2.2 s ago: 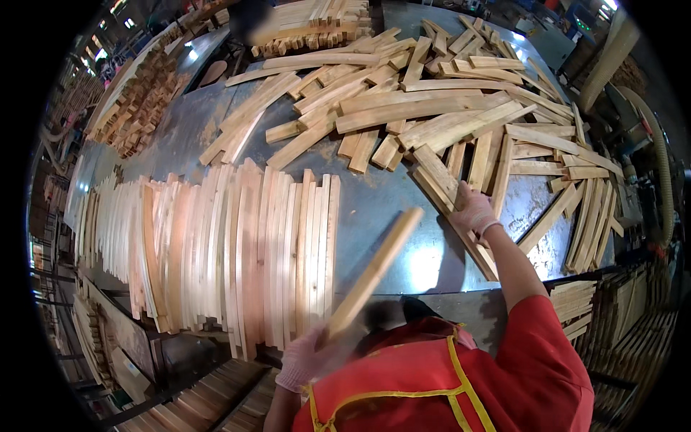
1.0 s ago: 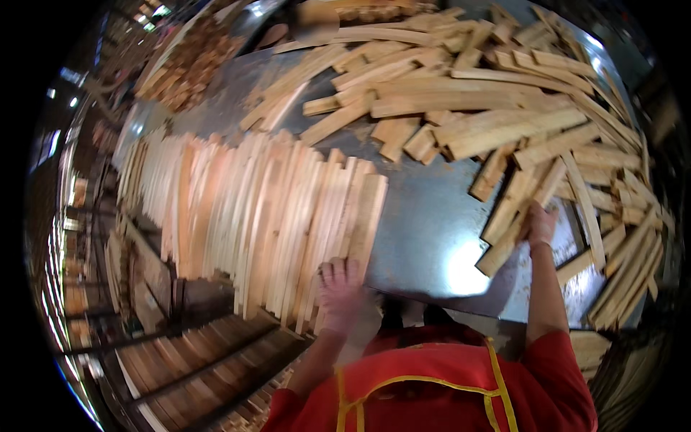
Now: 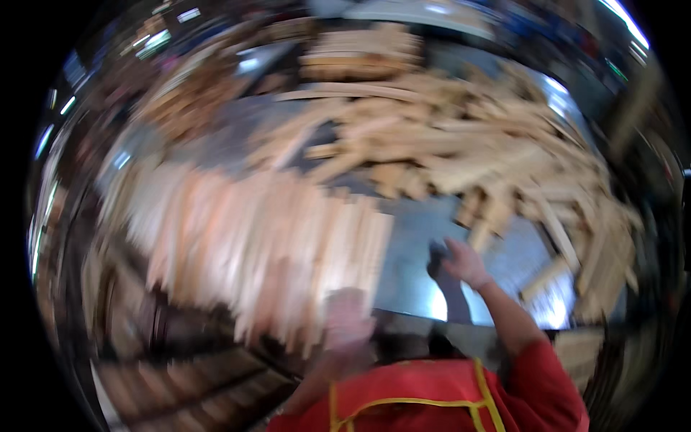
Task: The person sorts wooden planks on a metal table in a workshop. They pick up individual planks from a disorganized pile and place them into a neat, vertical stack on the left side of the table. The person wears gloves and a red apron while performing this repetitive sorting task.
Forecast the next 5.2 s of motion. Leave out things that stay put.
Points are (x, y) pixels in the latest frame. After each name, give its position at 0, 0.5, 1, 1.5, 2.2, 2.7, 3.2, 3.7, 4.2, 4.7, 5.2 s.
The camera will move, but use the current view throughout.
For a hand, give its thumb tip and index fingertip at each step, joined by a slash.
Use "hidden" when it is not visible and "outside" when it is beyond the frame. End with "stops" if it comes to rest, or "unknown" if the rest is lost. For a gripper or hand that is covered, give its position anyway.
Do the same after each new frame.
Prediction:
wooden plank: (519, 193) (516, 203) (513, 237) (397, 258) (381, 277) (381, 277) hidden hidden hidden hidden hidden
pair of wooden planks: hidden hidden (487, 210) (487, 210) (437, 247) (410, 274) (392, 256) (389, 260) hidden hidden hidden
long wooden plank: hidden (517, 181) (517, 181) (501, 223) (486, 211) (473, 242) (405, 257) (401, 264) (390, 283) hidden hidden
wooden plank: (556, 229) (556, 229) (556, 229) (556, 229) (556, 229) (556, 229) (556, 229) (528, 232) (467, 278) (395, 275) (395, 275)
long pale wooden plank: (497, 171) (497, 171) (497, 171) (497, 171) (497, 171) (497, 171) (497, 171) (497, 171) (497, 171) (497, 171) (456, 235)
left hand: (373, 319)/(360, 291) (417, 300)/(403, 268) (470, 291)/(458, 260) (389, 307)/(374, 279) (437, 306)/(411, 277) (397, 293)/(419, 294) (399, 303)/(381, 283) (392, 316)/(387, 289) (330, 303)/(315, 276) (351, 311)/(329, 286) (391, 323)/(386, 297)
right hand: (446, 261)/(450, 244) (479, 231)/(481, 226) (504, 239)/(503, 231) (478, 250)/(487, 237) (458, 279)/(455, 265) (463, 258)/(461, 251) (402, 318)/(397, 310) (529, 245)/(532, 230) (470, 260)/(465, 262) (420, 238)/(419, 239) (450, 240)/(447, 235)

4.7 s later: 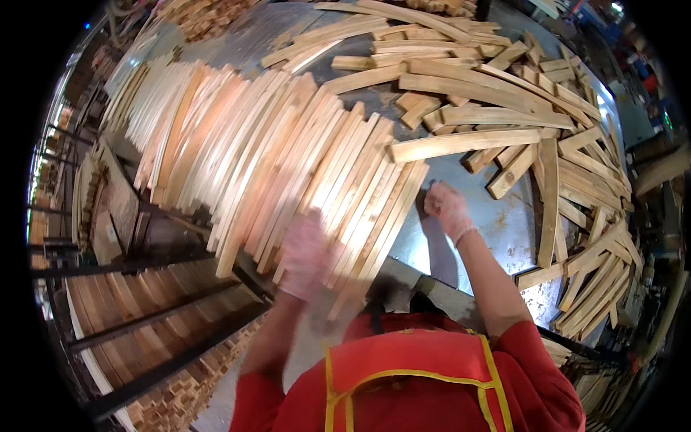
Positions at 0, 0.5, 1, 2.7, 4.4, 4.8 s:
long pale wooden plank: (464, 144) (451, 197) (371, 207) hidden hidden hidden
wooden plank: (548, 202) (548, 202) (548, 202) (352, 201) hidden hidden
wooden plank: hidden hidden hidden hidden (503, 164) (486, 213)
left hand: (337, 243)/(319, 210) (376, 266)/(378, 236) (383, 261)/(387, 227) (339, 257)/(323, 232) (408, 266)/(406, 239) (404, 253)/(404, 233)
right hand: (432, 183)/(431, 184) (465, 197)/(462, 191) (502, 224)/(513, 211) (368, 232)/(362, 222) (494, 174)/(493, 182) (483, 222)/(486, 210)

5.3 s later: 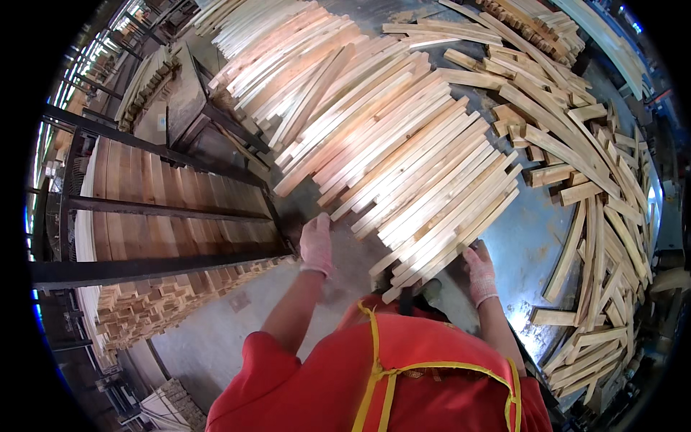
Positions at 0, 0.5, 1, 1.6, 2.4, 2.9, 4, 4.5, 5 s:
wooden plank: (466, 242) (473, 234) (459, 229) hidden hidden hidden hidden hidden hidden
wooden plank: (566, 251) (566, 251) (566, 251) (530, 272) (481, 239) (502, 228) (502, 228) hidden hidden
wide reddish wooden plank: hidden hidden hidden (412, 133) (392, 142) stops
narrow wooden plank: hidden hidden hidden hidden hidden (441, 196) (419, 177) stops
long wooden plank: hidden hidden hidden hidden (548, 217) (548, 217) (517, 256) (488, 233) (480, 236)
left hand: (330, 215)/(328, 221) (325, 197)/(334, 205) (322, 198)/(330, 201) (379, 173)/(370, 162) (381, 225)/(383, 227) (364, 244)/(360, 223) (367, 264)/(358, 256) (402, 316)/(403, 304) (413, 291)/(406, 292)
right hand: (461, 249)/(470, 239) (448, 250)/(464, 233) (528, 248)/(537, 243) (531, 283)/(530, 265) (484, 244)/(498, 227) (427, 217)/(426, 203) (508, 261)/(513, 256) (485, 250)/(498, 236) (482, 236)/(487, 227)

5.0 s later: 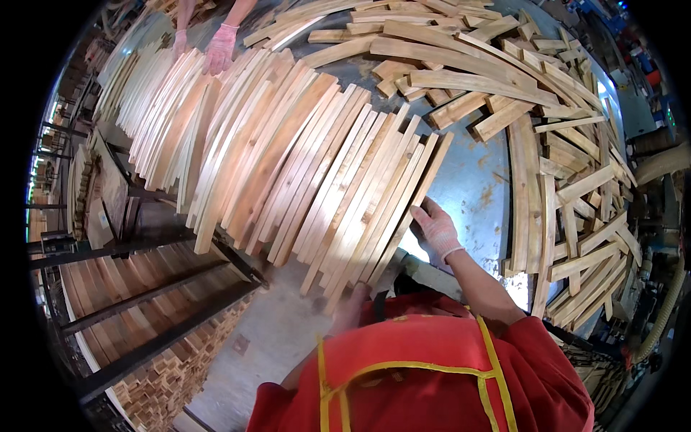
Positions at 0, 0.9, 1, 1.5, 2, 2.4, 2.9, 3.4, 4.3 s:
wooden plank: hidden (323, 186) (285, 152) (261, 182) stops
wooden plank: hidden hidden hidden (522, 181) (523, 169) (526, 180) (433, 191) (396, 196) hidden
wooden plank: hidden hidden hidden (555, 192) (555, 192) (555, 192) (555, 192) (485, 207) (406, 187)
wooden plank: hidden hidden hidden (560, 256) (560, 256) (560, 256) (560, 256) (560, 256) (448, 204)
left hand: (363, 288)/(360, 289) (308, 224)/(300, 208) (282, 199)/(270, 183) (390, 253)/(388, 213) (379, 243)/(379, 207) (382, 241)/(387, 206) (417, 243)/(404, 216) (423, 250)/(416, 212) (402, 262)/(393, 231)
right hand: (412, 209)/(417, 195) (415, 216)/(421, 179) (426, 212)/(447, 187) (476, 190)/(494, 171) (517, 216)/(538, 200) (520, 235)/(541, 217) (433, 260)/(437, 241) (487, 245)/(509, 224) (433, 191)/(436, 193)

